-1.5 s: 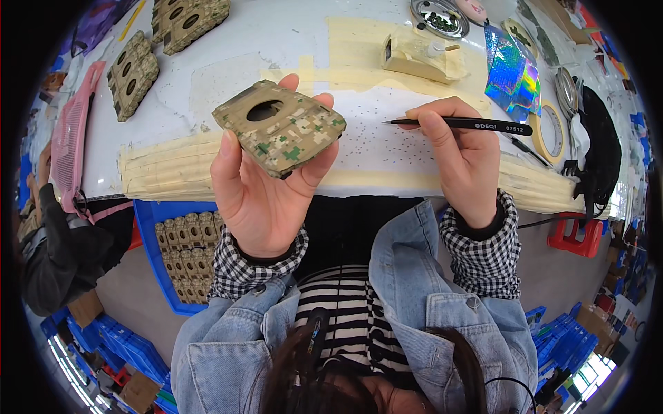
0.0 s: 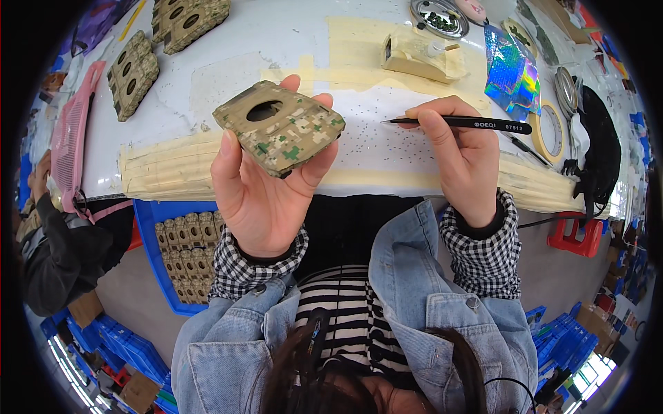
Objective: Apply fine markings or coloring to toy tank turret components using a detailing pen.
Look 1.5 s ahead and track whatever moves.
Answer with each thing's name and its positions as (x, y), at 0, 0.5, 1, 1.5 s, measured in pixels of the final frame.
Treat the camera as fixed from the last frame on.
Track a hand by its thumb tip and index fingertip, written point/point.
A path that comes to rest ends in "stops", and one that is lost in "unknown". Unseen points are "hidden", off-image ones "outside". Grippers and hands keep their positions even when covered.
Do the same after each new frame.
camouflage toy tank hull: hidden (291, 133) (342, 183) (340, 190)
black precision tweezers: (461, 122) (473, 120) (490, 125) (478, 112)
right hand: (423, 117)/(414, 117) (443, 108)/(429, 111) (470, 106)/(443, 105) (477, 96)/(437, 100)

